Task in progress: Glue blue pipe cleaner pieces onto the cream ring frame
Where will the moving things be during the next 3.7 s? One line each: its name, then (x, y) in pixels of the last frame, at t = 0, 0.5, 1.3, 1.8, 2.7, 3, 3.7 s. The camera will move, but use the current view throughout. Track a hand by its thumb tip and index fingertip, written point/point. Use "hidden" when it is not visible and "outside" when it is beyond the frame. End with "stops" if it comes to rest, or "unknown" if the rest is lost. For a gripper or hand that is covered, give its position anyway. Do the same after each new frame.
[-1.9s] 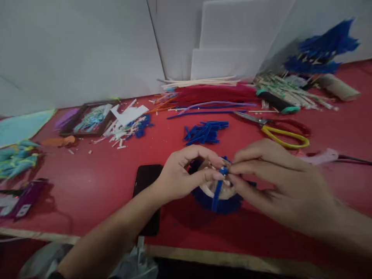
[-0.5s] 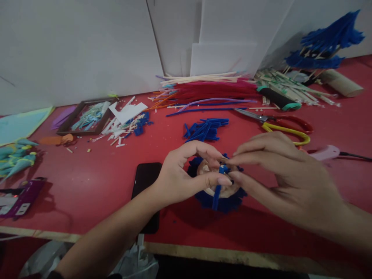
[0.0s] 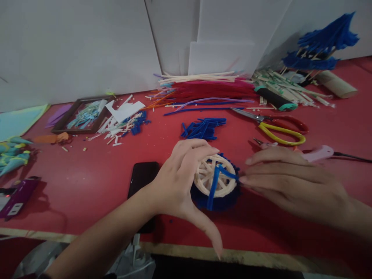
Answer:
left hand: (206, 265)/(223, 154) (210, 259)/(227, 164) (216, 204)/(223, 152) (216, 204)/(223, 152) (216, 203)/(224, 152) (216, 202)/(223, 152) (224, 166)/(215, 161)
right hand: (250, 175)/(241, 183) (250, 181)/(242, 188) (267, 194)/(237, 201) (266, 199)/(235, 205) unknown

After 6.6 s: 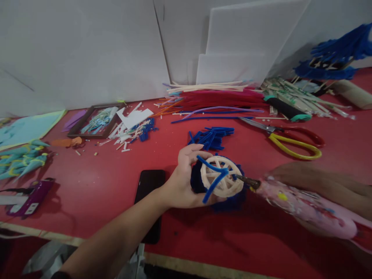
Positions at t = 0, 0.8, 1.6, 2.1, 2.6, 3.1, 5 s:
cream ring frame with blue pipe cleaner fringe: (220, 179) (220, 180) (221, 180) (221, 180) (214, 173) (213, 173) (217, 180)
pink hot glue gun: hidden (296, 207) (301, 207) (299, 199) (307, 208) (298, 205) (297, 174)
left hand: (224, 209)/(210, 156) (223, 208)/(214, 163) (226, 210)/(218, 163) (227, 210)/(215, 159) (219, 201)/(206, 158) (221, 201)/(205, 157) (219, 202)/(208, 162)

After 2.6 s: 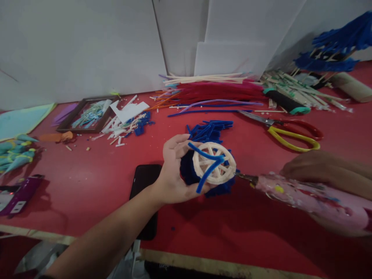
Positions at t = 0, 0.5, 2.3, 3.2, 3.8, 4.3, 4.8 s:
cream ring frame with blue pipe cleaner fringe: (212, 166) (211, 165) (215, 173) (221, 182) stops
pink hot glue gun: (308, 199) (298, 195) (293, 167) (313, 172) stops
short blue pipe cleaner piece: hidden hidden hidden hidden (229, 110) (264, 109) (267, 133)
left hand: (216, 195)/(204, 150) (218, 195)/(202, 148) (216, 195)/(206, 154) (187, 172)/(178, 136) (234, 108)/(227, 117) (226, 123)/(226, 134) (217, 136)/(223, 148)
right hand: (310, 195)/(285, 181) (304, 193)/(287, 185) (309, 168)/(283, 159) unknown

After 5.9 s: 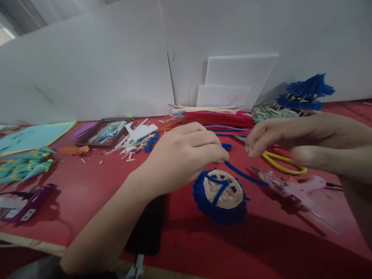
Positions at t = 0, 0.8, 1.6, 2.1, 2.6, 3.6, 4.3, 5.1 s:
short blue pipe cleaner piece: (245, 175) (242, 181) (243, 196) (242, 197) (234, 189) (234, 190) (237, 190) (233, 186)
left hand: (218, 150)/(224, 161) (230, 156)/(238, 141) (222, 184)/(224, 170) (226, 187)/(227, 175) (226, 184)/(228, 181) (226, 187)/(226, 173) (225, 185)/(227, 171) (223, 185)/(229, 175)
right hand: (273, 155)/(256, 162) (243, 173)/(244, 180) (241, 186)/(238, 191) (242, 186)/(236, 191) (238, 184)/(232, 189) (235, 182)/(232, 187) (234, 181)/(233, 183) (235, 182)/(236, 186)

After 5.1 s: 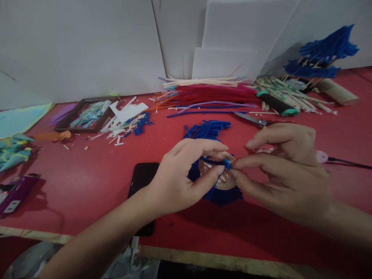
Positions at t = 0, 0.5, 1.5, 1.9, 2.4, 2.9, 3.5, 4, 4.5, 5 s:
cream ring frame with blue pipe cleaner fringe: (220, 177) (220, 177) (221, 178) (219, 175) (219, 175) (218, 176) (216, 170) stops
short blue pipe cleaner piece: (230, 167) (230, 167) (228, 166) (240, 174) (234, 176) (235, 182) (231, 175) (229, 173) stops
left hand: (220, 166)/(227, 155) (223, 168)/(227, 158) (218, 171)/(230, 161) (232, 175)/(227, 157) (228, 171)/(226, 157) (232, 185)/(226, 153) (226, 185)/(207, 133) (225, 186)/(208, 136) stops
right hand: (232, 163)/(234, 167) (232, 161)/(234, 165) (229, 162)/(232, 167) (247, 172)/(234, 156) (245, 173)/(245, 178) (282, 199)/(247, 198) (280, 190)/(243, 191) (261, 184)/(238, 186) (260, 183)/(236, 186) (250, 176)/(239, 187)

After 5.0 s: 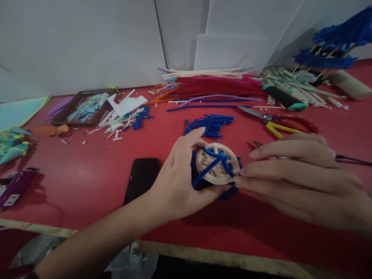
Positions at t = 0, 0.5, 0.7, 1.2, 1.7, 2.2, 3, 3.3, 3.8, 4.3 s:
short blue pipe cleaner piece: (229, 170) (231, 171) (230, 171) (232, 171) (234, 175) (234, 175) (231, 171) (231, 171) (234, 177) (233, 176)
left hand: (226, 184)/(210, 131) (227, 185)/(210, 131) (233, 193)/(211, 131) (222, 163)/(221, 153) (220, 159)/(224, 158) (221, 160)/(224, 160) (223, 160)/(226, 160) (223, 160)/(226, 162) (221, 162)/(226, 165) (217, 163)/(210, 160)
right hand: (253, 174)/(241, 185) (241, 180)/(238, 183) (243, 182)/(239, 183) (248, 193)/(244, 186) (227, 157)/(227, 160) (227, 158)/(228, 162) (226, 159)/(229, 166) (226, 160)/(230, 164) (227, 158)/(230, 162) (225, 155)/(217, 156)

